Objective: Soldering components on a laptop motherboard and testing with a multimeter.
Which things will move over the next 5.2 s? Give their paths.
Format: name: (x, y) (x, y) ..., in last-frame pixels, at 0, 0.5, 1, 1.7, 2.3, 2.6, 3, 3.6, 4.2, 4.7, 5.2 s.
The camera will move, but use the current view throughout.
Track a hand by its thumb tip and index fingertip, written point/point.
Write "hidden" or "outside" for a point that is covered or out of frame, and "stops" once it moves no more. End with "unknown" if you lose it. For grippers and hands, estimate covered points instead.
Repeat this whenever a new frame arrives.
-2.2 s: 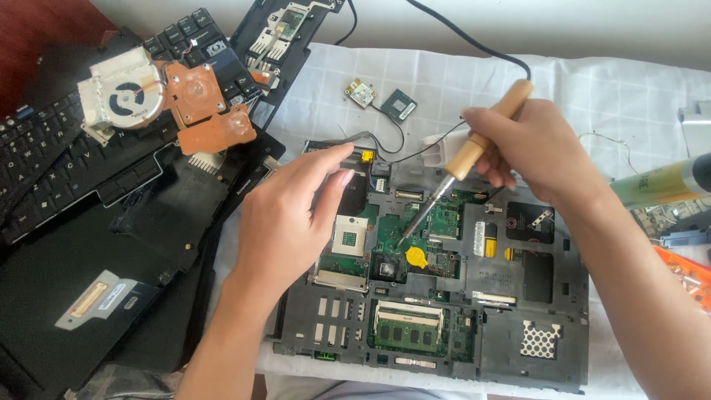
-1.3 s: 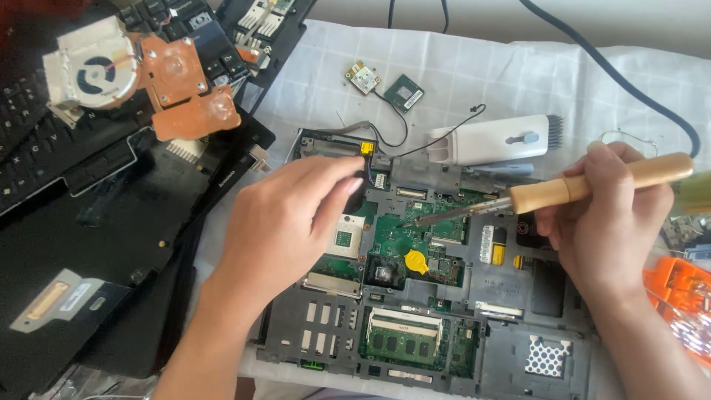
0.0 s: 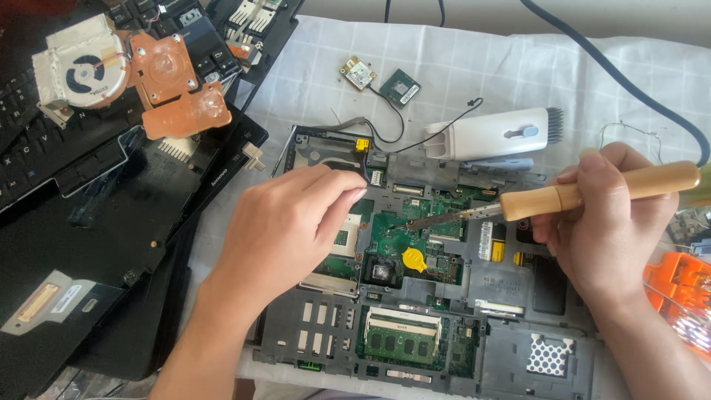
wooden-handled soldering iron: (533, 202) (533, 201) (533, 202) (534, 203) (534, 204) (549, 191) (533, 199) (531, 199) (532, 200) stops
right hand: (584, 158)/(570, 196) (582, 159)/(569, 196) (582, 160)/(571, 197) (584, 159)/(579, 198) (578, 162)/(572, 198) (594, 152)/(587, 188) (581, 156)/(579, 195) (579, 155)/(574, 194) (576, 155)/(574, 194) (579, 158)/(575, 196) (581, 163)/(582, 205)

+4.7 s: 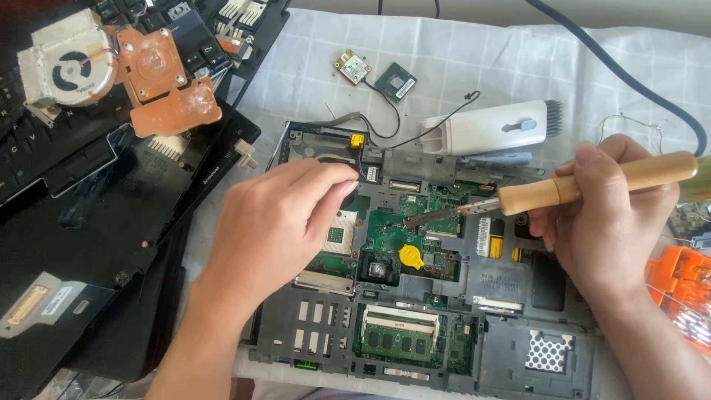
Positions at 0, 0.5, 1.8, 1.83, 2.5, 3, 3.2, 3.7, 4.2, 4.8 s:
right hand: (579, 152)/(575, 191) (581, 157)/(582, 200) (585, 157)/(584, 199) (586, 157)/(587, 200) (584, 161)/(580, 202) (580, 163)/(577, 204) (579, 162)/(577, 203) (580, 162)/(577, 203) (583, 162)/(579, 205) (584, 161)/(586, 205)

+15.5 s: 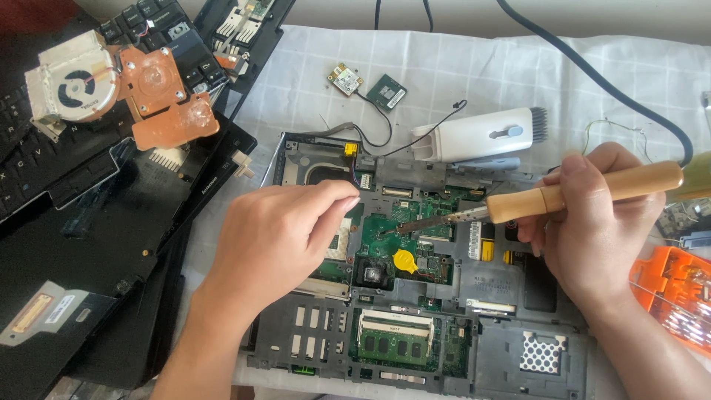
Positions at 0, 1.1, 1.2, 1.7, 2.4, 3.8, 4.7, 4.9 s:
left hand: (346, 200)/(350, 202) (347, 200)/(350, 202) (345, 200)/(350, 203) (344, 199)/(348, 201) (306, 85)/(320, 72) (322, 73)/(360, 61) (530, 198)/(550, 197) outside
right hand: (568, 160)/(574, 199) (566, 160)/(567, 203) (563, 160)/(563, 202) (563, 159)/(565, 201) (559, 164)/(561, 204) (557, 167)/(556, 211) (559, 166)/(553, 200) (548, 166)/(559, 205)

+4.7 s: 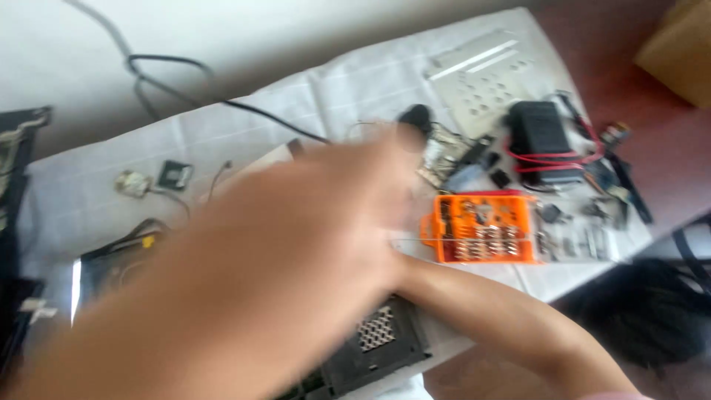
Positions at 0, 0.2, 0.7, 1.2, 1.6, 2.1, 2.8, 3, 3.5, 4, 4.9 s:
wooden-handled soldering iron: (269, 237) (268, 237) (272, 238) (268, 236) (303, 219) (337, 199) (337, 204) (331, 206) (333, 206) (317, 210) (317, 211)
left hand: (296, 214)/(306, 207) (453, 195)/(484, 200) (438, 201)/(465, 196) (89, 264)/(70, 243) (99, 236)/(99, 228) (107, 241)/(112, 242) (82, 235)/(89, 243) stops
right hand: (284, 187)/(302, 211) (266, 193)/(294, 216) (271, 193)/(302, 219) (267, 184)/(290, 207) (307, 170)/(320, 197) (348, 152)/(349, 174) (349, 154)/(351, 177) (341, 155)/(344, 179) (349, 171)/(348, 189) (326, 162)/(333, 182) (324, 163)/(335, 179)

